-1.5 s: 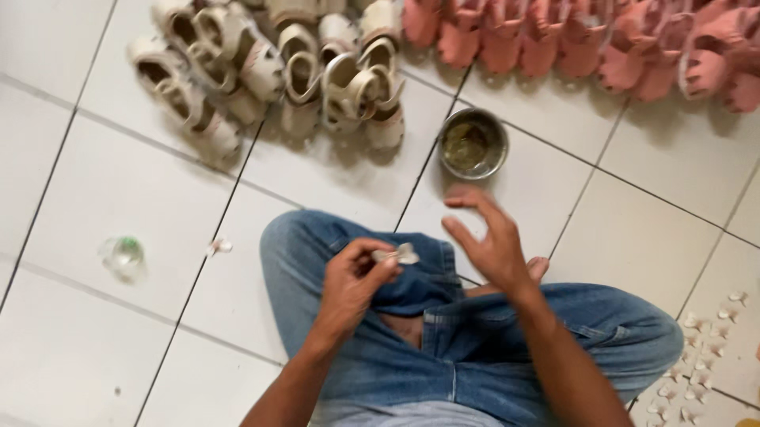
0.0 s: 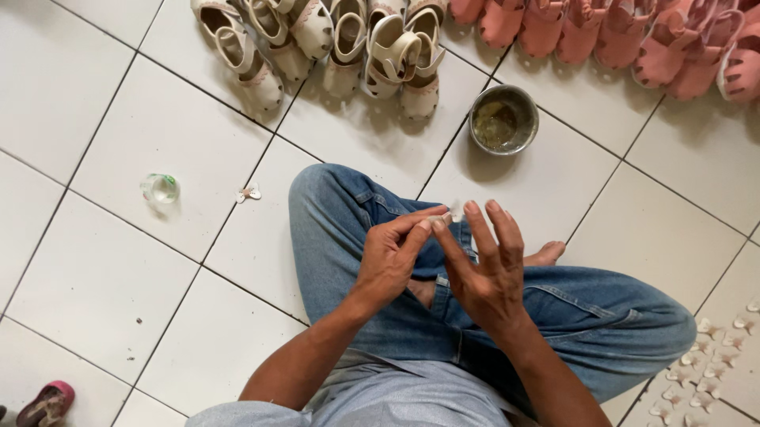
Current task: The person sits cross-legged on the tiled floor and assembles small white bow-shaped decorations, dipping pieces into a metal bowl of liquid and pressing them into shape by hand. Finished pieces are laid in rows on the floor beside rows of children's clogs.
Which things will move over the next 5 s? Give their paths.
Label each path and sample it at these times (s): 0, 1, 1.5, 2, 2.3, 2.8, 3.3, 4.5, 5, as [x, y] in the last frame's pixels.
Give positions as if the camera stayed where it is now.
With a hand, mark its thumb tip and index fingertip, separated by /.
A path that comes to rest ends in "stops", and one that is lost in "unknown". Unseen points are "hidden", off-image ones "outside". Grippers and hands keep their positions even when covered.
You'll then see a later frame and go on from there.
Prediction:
white bow decoration: [446, 217] [456, 168] [449, 189] [475, 235] [480, 249] [470, 245] [437, 212] [456, 159] [467, 136]
metal bowl: [503, 120] [503, 120] [503, 120] [503, 120] [503, 120] [503, 120] [503, 120] [493, 168] [511, 128]
left hand: [426, 221]/[442, 210] [398, 202]/[419, 200] [444, 184]/[438, 173] [451, 241]/[466, 232] [455, 260]/[468, 252] [449, 240]/[465, 239] [411, 215]/[431, 215] [442, 150]/[452, 156] [452, 127]/[460, 140]
right hand: [451, 246]/[437, 226] [494, 165]/[510, 137] [520, 192]/[539, 172] [495, 213]/[493, 184] [503, 235]/[500, 199] [494, 237]/[511, 201] [479, 149]/[496, 132] [505, 197]/[510, 182] [528, 151]/[573, 128]

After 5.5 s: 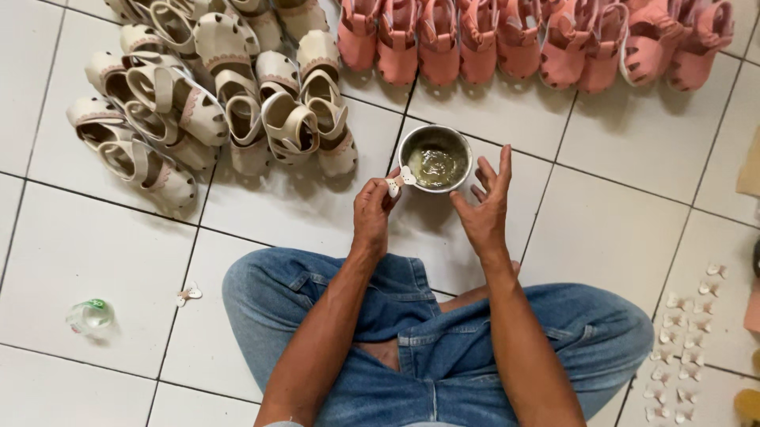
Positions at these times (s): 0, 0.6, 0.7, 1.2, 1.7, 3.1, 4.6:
white bow decoration: [400, 180] [422, 217] [425, 220] [417, 229] [414, 237] [374, 263] [650, 285]
left hand: [385, 175]/[395, 186] [408, 225]/[422, 218] [409, 229]/[424, 226] [400, 234]/[417, 227] [392, 241]/[411, 236] [354, 263]/[369, 266] [371, 271]/[382, 250]
right hand: [454, 192]/[511, 149] [441, 273]/[479, 214] [425, 288]/[447, 229] [413, 288]/[414, 241] [429, 289]/[428, 238] [432, 252]/[428, 230] [640, 276]/[677, 268]

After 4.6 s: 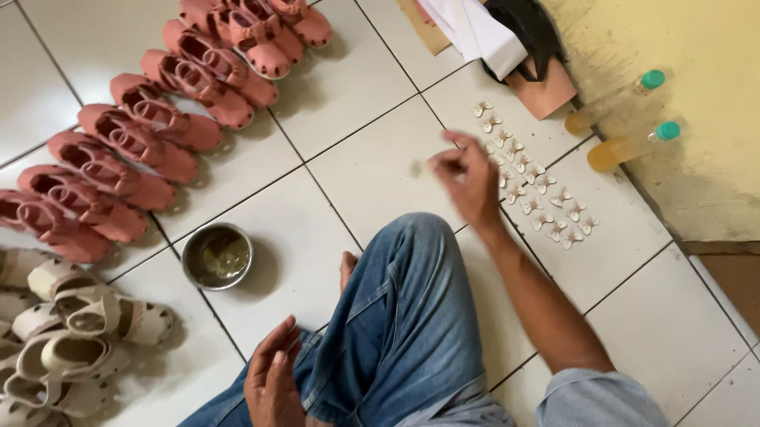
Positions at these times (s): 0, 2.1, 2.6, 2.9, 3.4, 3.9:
white bow decoration: hidden outside outside [228, 400] [212, 411] [206, 416]
left hand: [281, 354]/[281, 328] outside [261, 402]/[256, 388] [268, 373]/[275, 360] [257, 388]/[266, 372] [251, 386]/[263, 364]
right hand: [430, 165]/[442, 136] [323, 180]/[299, 151] [276, 374]/[249, 333] [272, 264]/[257, 233] [280, 249]/[282, 226] [286, 250]/[286, 227]

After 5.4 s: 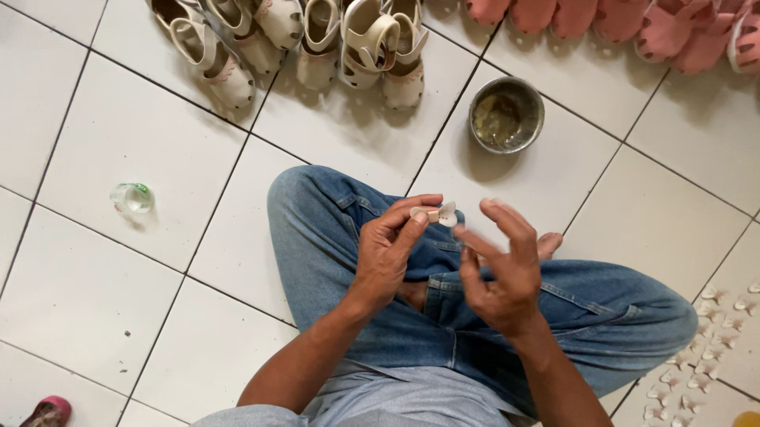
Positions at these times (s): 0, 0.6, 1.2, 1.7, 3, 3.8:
white bow decoration: [435, 215] [446, 219] [445, 214] [426, 214] [679, 265] [675, 260]
left hand: [423, 217]/[441, 215] [429, 222]/[442, 223] [429, 217]/[439, 211] [413, 215]/[426, 212] [336, 191]/[344, 177] [482, 198]/[481, 211]
right hand: [469, 245]/[460, 227] [490, 221]/[495, 195] [463, 240]/[445, 219] [448, 254]/[435, 233] [714, 274]/[737, 270] [739, 403]/outside

